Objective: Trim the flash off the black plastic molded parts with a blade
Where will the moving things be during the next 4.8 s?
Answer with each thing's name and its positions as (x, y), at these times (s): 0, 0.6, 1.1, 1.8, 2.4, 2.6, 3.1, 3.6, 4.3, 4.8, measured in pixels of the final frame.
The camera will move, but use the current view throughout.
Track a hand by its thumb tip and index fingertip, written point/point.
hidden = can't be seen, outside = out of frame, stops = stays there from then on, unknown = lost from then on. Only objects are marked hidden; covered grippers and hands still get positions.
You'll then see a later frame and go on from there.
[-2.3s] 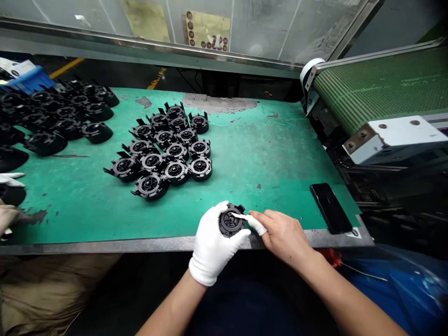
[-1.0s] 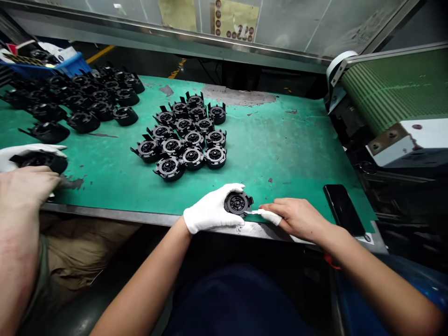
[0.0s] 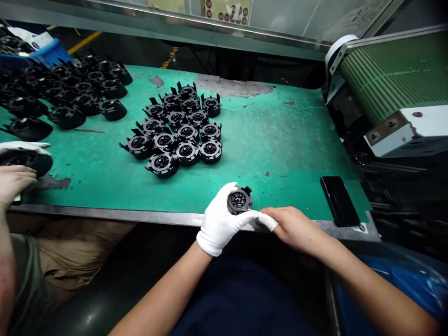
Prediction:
black plastic molded part: (239, 201) (241, 200) (228, 196) (234, 199) stops
thin trimming knife: (256, 215) (253, 209) (271, 200) (247, 199) (248, 195) (248, 194) (249, 194) (248, 208) stops
left hand: (257, 213)/(238, 186) (258, 215)/(241, 187) (227, 198)/(214, 171) (240, 208)/(231, 177) (239, 208)/(231, 179) (243, 207)/(229, 179) (242, 204)/(228, 181) (241, 213)/(231, 178) (241, 215)/(240, 180) (244, 215)/(239, 181)
right hand: (271, 223)/(257, 220) (273, 221)/(259, 221) (286, 212)/(267, 203) (264, 200)/(251, 195) (267, 200)/(251, 193) (263, 200)/(251, 192) (265, 202)/(253, 193) (263, 215)/(249, 214) (263, 212)/(251, 212) (260, 211)/(250, 210)

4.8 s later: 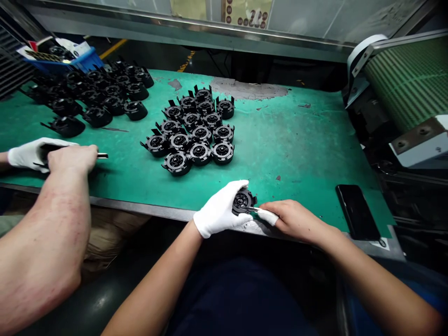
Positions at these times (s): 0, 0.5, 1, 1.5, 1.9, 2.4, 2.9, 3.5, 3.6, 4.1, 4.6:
black plastic molded part: (243, 202) (235, 201) (235, 201) (236, 199) (225, 198) (229, 196) (229, 195) (226, 200) (236, 222) (237, 229) (238, 228)
thin trimming knife: (255, 210) (247, 223) (240, 230) (271, 218) (276, 214) (248, 204) (249, 202) (268, 207) (255, 231) (259, 238) (250, 235)
left hand: (252, 217)/(249, 184) (246, 209)/(228, 185) (247, 209)/(227, 185) (247, 209)/(229, 187) (218, 199)/(210, 173) (239, 205)/(223, 177) (242, 205)/(224, 178) (235, 201)/(223, 178) (226, 200)/(233, 190) (244, 231)/(240, 219) (241, 229)/(239, 219)
right hand: (269, 215)/(259, 214) (255, 247)/(244, 232) (240, 239)/(238, 246) (268, 235)/(259, 246) (275, 228)/(268, 219) (261, 208)/(251, 199) (263, 208)/(251, 199) (257, 214)/(254, 193) (246, 243)/(245, 206) (260, 247)/(250, 236) (255, 239)/(248, 252)

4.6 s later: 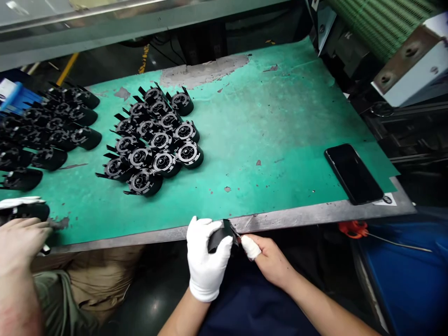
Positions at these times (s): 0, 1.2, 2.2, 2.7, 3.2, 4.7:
black plastic molded part: (222, 238) (230, 256) (219, 245) stops
thin trimming knife: (240, 238) (249, 234) (233, 240) stops
left hand: (226, 237)/(221, 227) (207, 312)/(199, 233) (227, 243)/(218, 229) (227, 244)/(219, 232) (226, 244)/(220, 233) (225, 248)/(225, 244)
right hand: (245, 242)/(242, 257) (236, 252)/(225, 241) (239, 250)/(228, 248) (239, 248)/(233, 258) (238, 245)/(231, 254) (237, 245)/(231, 254)

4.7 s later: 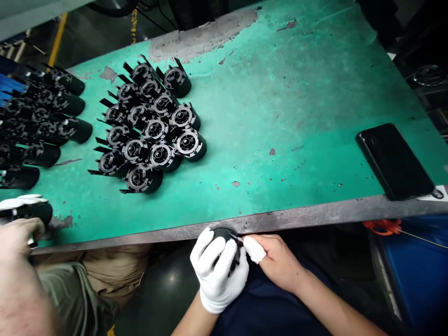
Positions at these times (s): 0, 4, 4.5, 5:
black plastic molded part: (227, 245) (92, 174) (49, 150) (49, 150)
black plastic molded part: hidden (251, 186) (251, 186) (255, 168)
left hand: (236, 248)/(236, 248) (73, 189)/(44, 192) (11, 183)/(14, 177) (274, 193)/(241, 145)

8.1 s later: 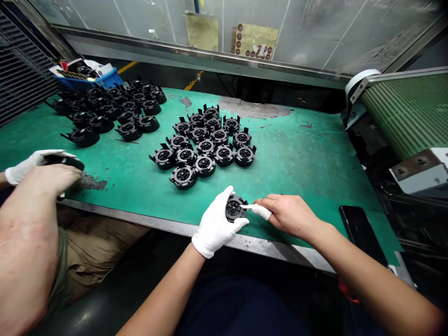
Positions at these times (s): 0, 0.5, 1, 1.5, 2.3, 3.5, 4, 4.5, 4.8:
black plastic molded part: (234, 208) (236, 208) (241, 218) (246, 217) (246, 216) stops
thin trimming knife: (249, 206) (251, 205) (264, 219) (258, 219) (257, 219) (260, 222) (258, 216) (260, 214) (261, 223)
left hand: (248, 221)/(231, 188) (247, 221)/(233, 189) (250, 240)/(244, 194) (262, 233)/(247, 196) (264, 232)/(248, 196) (262, 237)/(241, 193) (264, 230)/(244, 197) stops
right hand: (268, 210)/(255, 204) (271, 204)/(260, 200) (282, 227)/(268, 218) (278, 227)/(263, 218) (277, 228)/(263, 218) (276, 230)/(265, 219) (274, 224)/(263, 214) (282, 226)/(267, 214) (277, 234)/(268, 233)

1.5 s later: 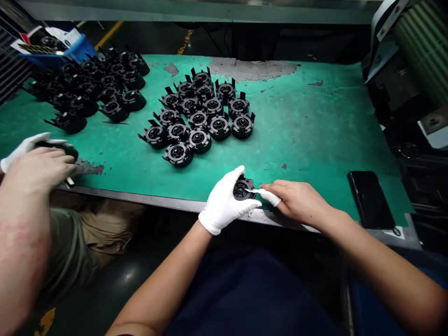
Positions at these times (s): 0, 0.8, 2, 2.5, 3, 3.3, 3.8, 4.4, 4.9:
thin trimming knife: (255, 191) (254, 191) (258, 194) (256, 188) (257, 186) (259, 194) (258, 198) (261, 194) (268, 188)
right hand: (276, 198)/(261, 190) (275, 198)/(261, 190) (274, 200)/(263, 191) (272, 195)/(261, 186) (281, 195)/(266, 186) (275, 204)/(266, 204) (273, 206)/(268, 209) (289, 205)/(280, 207) (283, 198)/(267, 188)

